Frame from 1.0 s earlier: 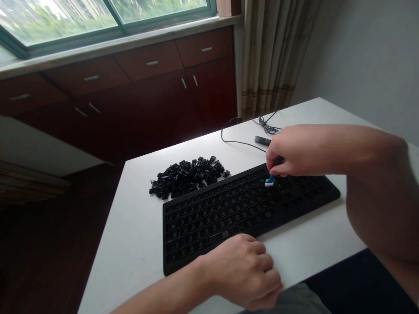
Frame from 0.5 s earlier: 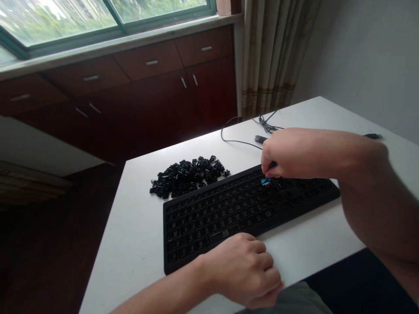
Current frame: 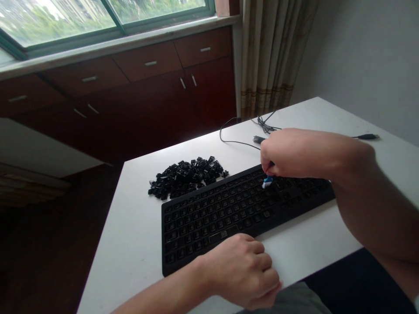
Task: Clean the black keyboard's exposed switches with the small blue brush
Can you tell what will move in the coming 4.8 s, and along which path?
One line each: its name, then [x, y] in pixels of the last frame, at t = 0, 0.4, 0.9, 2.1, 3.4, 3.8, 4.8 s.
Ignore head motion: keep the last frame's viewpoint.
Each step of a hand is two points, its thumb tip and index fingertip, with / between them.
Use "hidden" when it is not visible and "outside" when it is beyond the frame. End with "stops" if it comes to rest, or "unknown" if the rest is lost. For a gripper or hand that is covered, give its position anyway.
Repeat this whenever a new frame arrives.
small blue brush: [268, 179] [268, 180] [267, 180] [268, 180] [248, 235] [253, 242] [262, 180]
right hand: [276, 168]/[277, 173] [278, 170]/[276, 177] [280, 170]/[279, 179] [277, 170]/[274, 176] [258, 220]/[260, 236] [263, 225]/[274, 241] [265, 166]/[272, 171]

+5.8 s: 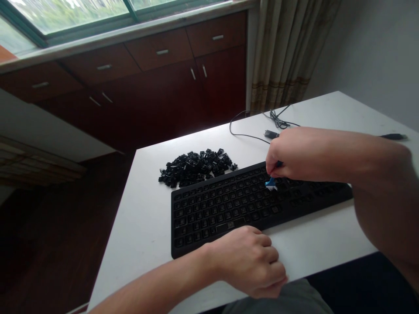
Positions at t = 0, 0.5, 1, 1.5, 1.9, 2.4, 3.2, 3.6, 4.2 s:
small blue brush: [271, 181] [278, 186] [277, 181] [283, 181] [285, 184] [287, 180] [273, 182] [275, 176] [284, 184]
right hand: [278, 171]/[286, 173] [294, 174]/[302, 178] [292, 168]/[296, 174] [294, 170]/[299, 176] [295, 174]/[300, 179] [295, 170]/[300, 175] [291, 172]/[298, 179] [289, 166]/[294, 172] [294, 170]/[298, 177]

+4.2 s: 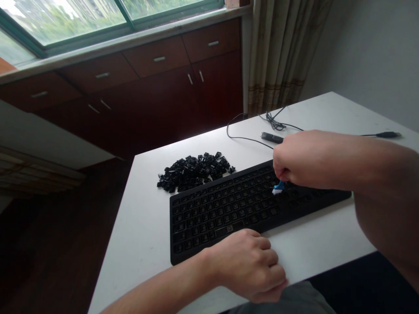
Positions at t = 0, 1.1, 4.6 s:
small blue brush: [280, 186] [267, 176] hidden
right hand: [289, 172]/[293, 179] [285, 169]/[289, 175] [288, 199]/[294, 208]

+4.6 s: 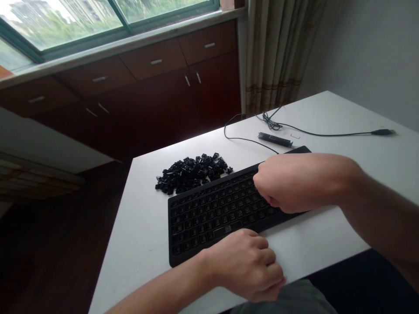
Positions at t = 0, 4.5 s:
right hand: [283, 199]/[289, 207] [276, 166]/[285, 170]

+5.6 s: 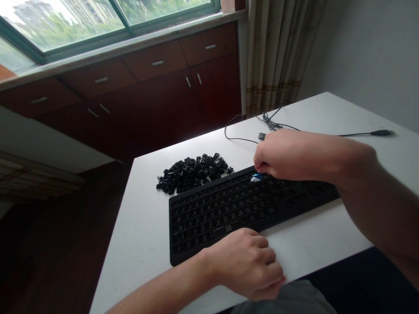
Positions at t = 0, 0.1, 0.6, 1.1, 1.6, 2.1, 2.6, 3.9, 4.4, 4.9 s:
small blue brush: [258, 176] [258, 176] [252, 177] [248, 177] [257, 169] [264, 165] [258, 169] [251, 172] [253, 171] [250, 172]
right hand: [273, 167]/[278, 173] [273, 166]/[277, 173] [266, 169]/[269, 177] [256, 167]/[262, 176] [267, 159]/[270, 163] [275, 156]/[277, 162] [270, 159]/[272, 166] [262, 162]/[259, 170] [264, 162]/[270, 169] [262, 163]/[266, 171]

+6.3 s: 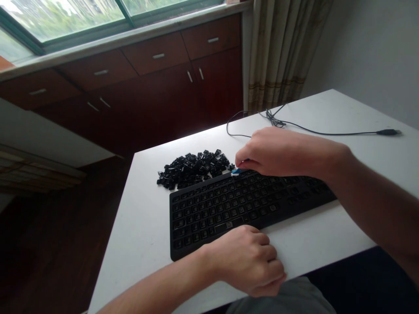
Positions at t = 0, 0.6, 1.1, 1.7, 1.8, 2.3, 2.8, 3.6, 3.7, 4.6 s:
small blue brush: [237, 171] [239, 173] [238, 176] [239, 182] [240, 181] [250, 179] [245, 171] [254, 176] stops
right hand: [245, 163]/[254, 171] [249, 165]/[259, 174] [249, 168]/[258, 177] [248, 172]/[260, 182] [250, 171]/[261, 181] [258, 168]/[267, 176] [257, 162]/[268, 168] [265, 165]/[265, 171] [263, 167]/[267, 173] [260, 166]/[268, 175]

